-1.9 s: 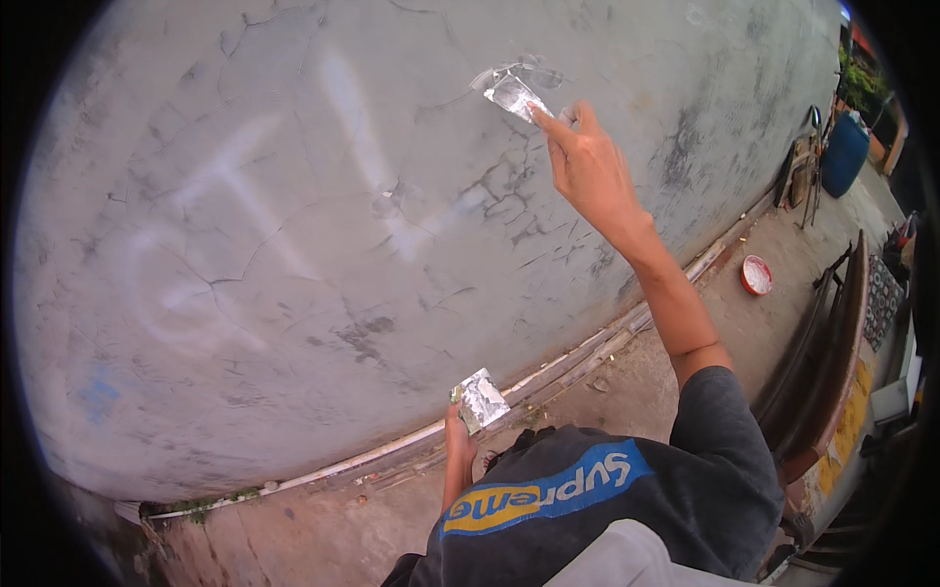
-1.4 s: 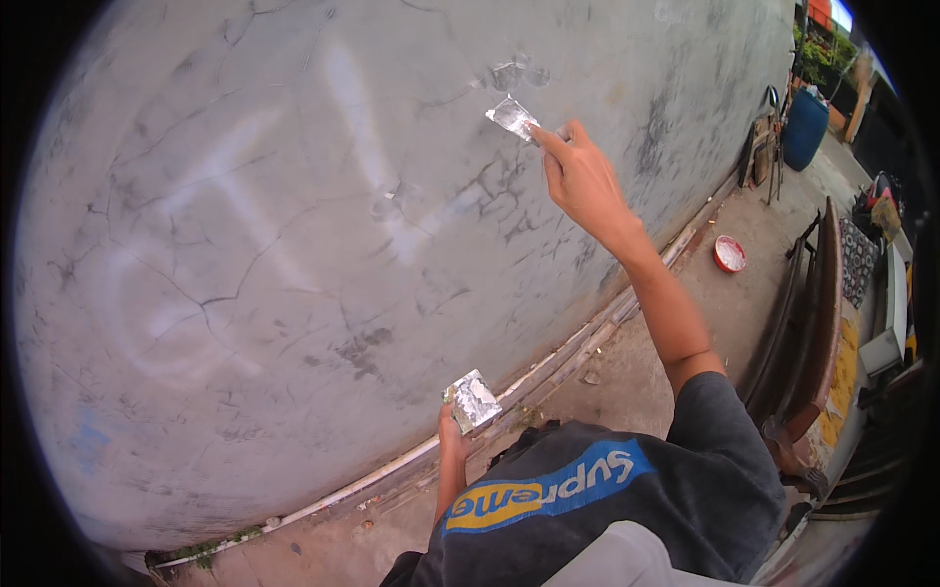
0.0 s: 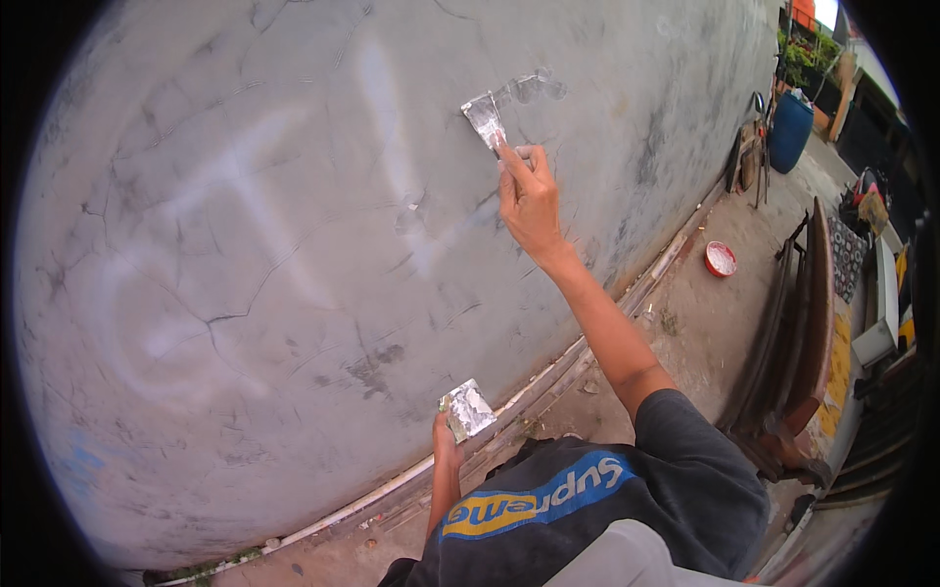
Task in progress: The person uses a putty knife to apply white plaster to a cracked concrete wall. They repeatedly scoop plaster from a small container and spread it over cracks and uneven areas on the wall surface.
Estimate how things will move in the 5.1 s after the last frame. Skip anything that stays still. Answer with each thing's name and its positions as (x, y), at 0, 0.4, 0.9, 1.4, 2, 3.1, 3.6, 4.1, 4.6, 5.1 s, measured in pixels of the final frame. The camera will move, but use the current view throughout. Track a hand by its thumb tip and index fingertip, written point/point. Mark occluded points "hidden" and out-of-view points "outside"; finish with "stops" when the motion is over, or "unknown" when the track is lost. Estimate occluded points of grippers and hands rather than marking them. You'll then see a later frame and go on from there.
narrow putty knife with wooden handle: (496, 141) (547, 141) (531, 155) (496, 150) (523, 129) (530, 259) (586, 232) (550, 219) (537, 216) (558, 213)
right hand: (503, 167)/(496, 138) (563, 171)/(550, 144) (550, 178)/(536, 154) (519, 184)/(503, 153) (536, 167)/(527, 132) (546, 269)/(534, 251) (593, 236)/(584, 220) (549, 227)/(552, 210) (530, 230)/(537, 214) (591, 229)/(554, 217)

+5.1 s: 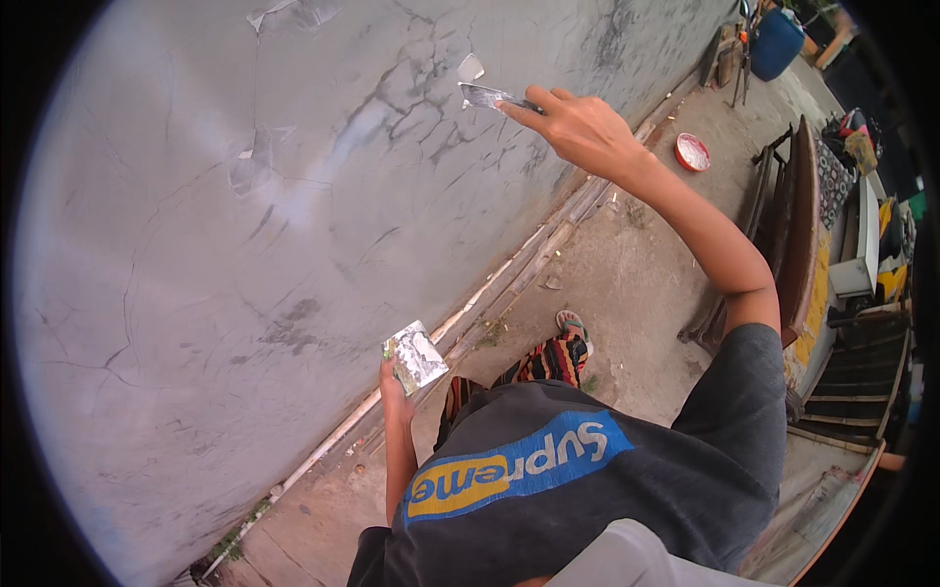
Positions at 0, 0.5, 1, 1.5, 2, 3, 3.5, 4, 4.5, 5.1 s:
narrow putty knife with wooden handle: (504, 100) (387, 118) (369, 125) (364, 104) (360, 105) (398, 83) (378, 80) (397, 103) (408, 111) (421, 134)
wide plaster-covered scraper: (414, 357) (430, 351) stops
left hand: (390, 357)/(400, 345) (410, 363)/(414, 349) (409, 354)/(414, 340) (411, 354)/(414, 339) (413, 361)/(416, 346) (410, 365)/(411, 350) (412, 363)/(414, 348) (411, 360)/(414, 345) stops
right hand: (551, 120)/(498, 105) (446, 110)/(387, 118) (431, 111)/(374, 125) (423, 85)/(363, 108) (424, 91)/(364, 104) (440, 82)/(390, 89) (418, 89)/(374, 88) (432, 119)/(391, 108) (436, 126)/(404, 111) (453, 153)/(419, 139)

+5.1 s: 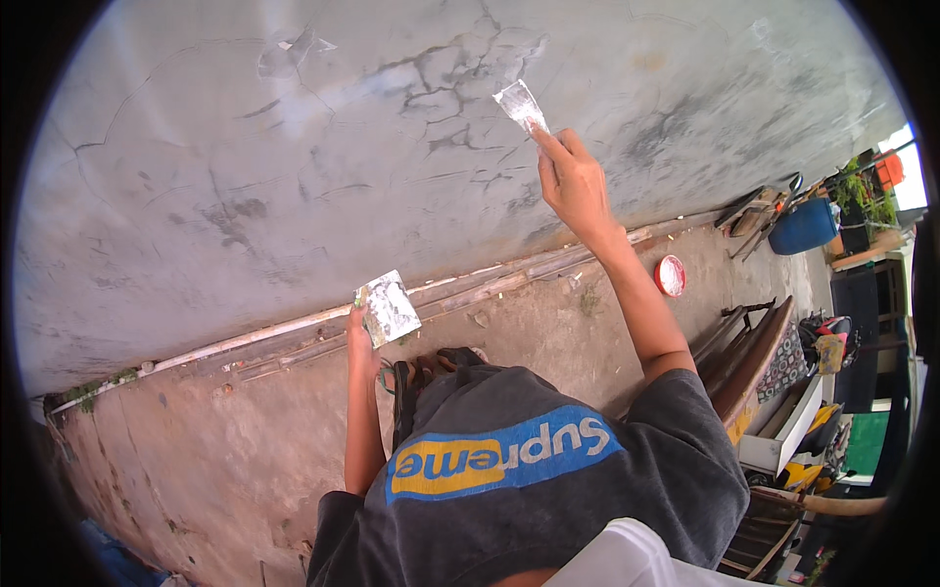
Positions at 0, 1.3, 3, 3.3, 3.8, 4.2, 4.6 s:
narrow putty knife with wooden handle: (533, 122) (493, 112) (471, 178) (496, 163) (473, 153) (456, 144) (475, 128)
wide plaster-covered scraper: (386, 308) (391, 317) (368, 322) (348, 319) (349, 320) (339, 323) (351, 319)
left hand: (363, 306)/(371, 295) (366, 319)/(375, 308) (347, 311)/(357, 310) (334, 302)/(344, 303) (336, 301)/(345, 303) (325, 306)/(333, 307) (337, 301)/(346, 301)
right hand: (546, 155)/(530, 125) (521, 126)/(490, 112) (459, 202)/(473, 180) (486, 176)/(495, 158) (465, 175)/(476, 153) (442, 168)/(460, 144) (457, 153)/(481, 131)

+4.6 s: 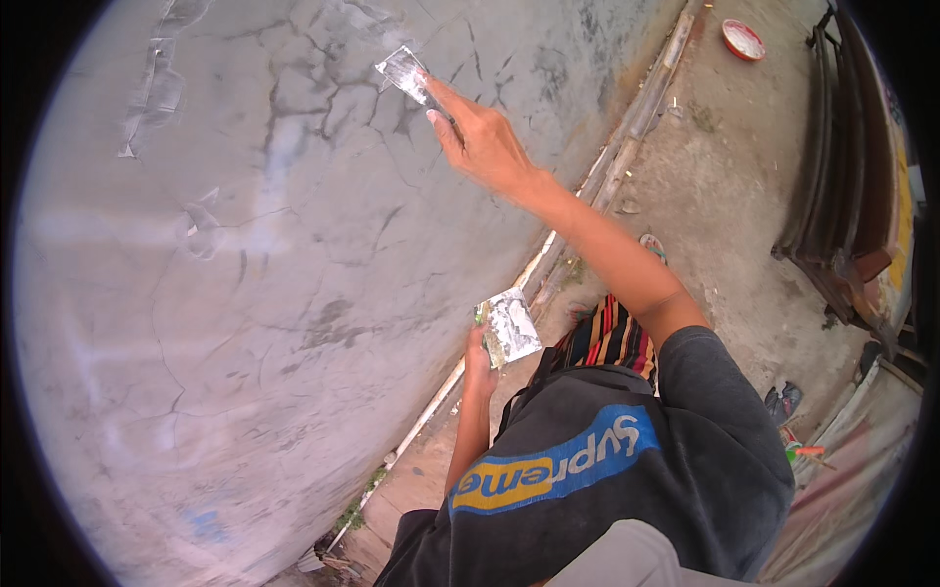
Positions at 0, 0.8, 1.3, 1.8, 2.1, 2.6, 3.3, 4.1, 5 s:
narrow putty knife with wooden handle: (419, 85) (414, 102) (433, 88) (444, 81) (472, 92) (466, 102) (459, 79) (485, 67) (489, 78)
right hand: (433, 122)/(427, 81) (435, 130)/(420, 101) (451, 114)/(436, 87) (460, 105)/(444, 79) (485, 109)/(468, 84) (477, 125)/(461, 99) (478, 102)/(462, 74) (502, 98)/(487, 67) (500, 106)/(488, 77)

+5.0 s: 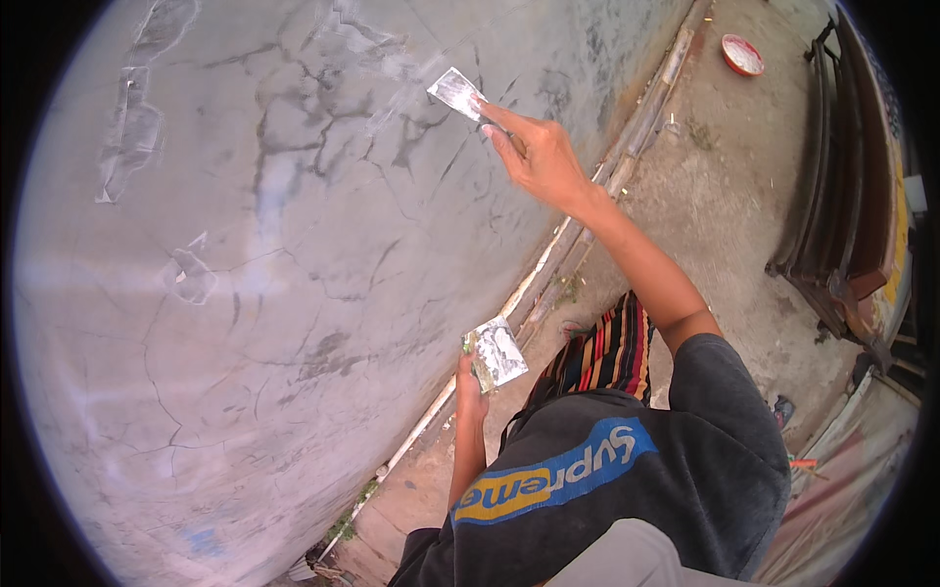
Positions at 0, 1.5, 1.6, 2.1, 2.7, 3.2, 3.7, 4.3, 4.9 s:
narrow putty knife with wooden handle: (479, 106) (464, 80) (471, 78) (484, 67) (453, 100) (504, 40) (469, 97) (477, 77) (461, 103)
right hand: (490, 134)/(478, 104) (505, 65)/(457, 84) (510, 70)/(462, 86) (523, 70)/(475, 77) (504, 94)/(458, 93) (508, 71)/(496, 38) (481, 120)/(468, 97) (494, 105)/(480, 80) (483, 122)/(468, 97)

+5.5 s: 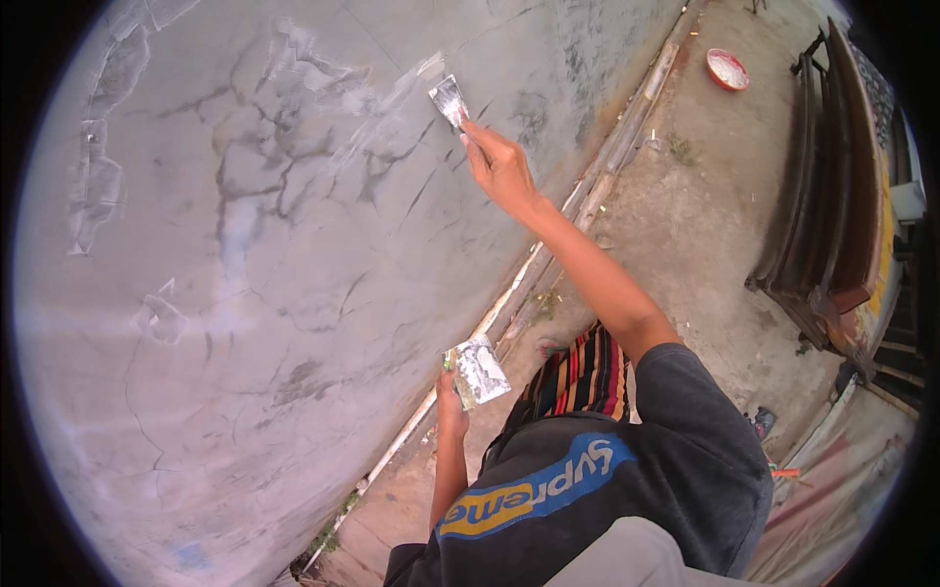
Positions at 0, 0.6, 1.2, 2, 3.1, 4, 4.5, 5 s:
narrow putty knife with wooden handle: (458, 116) (464, 110) (423, 131) (427, 109) (469, 96) (477, 105) (503, 134) (563, 80)
right hand: (467, 140)/(462, 115) (475, 135)/(464, 112) (439, 161)/(429, 136) (447, 145)/(437, 117) (480, 124)/(474, 101) (489, 124)/(481, 100) (511, 143)/(504, 115) (558, 66)/(551, 82)

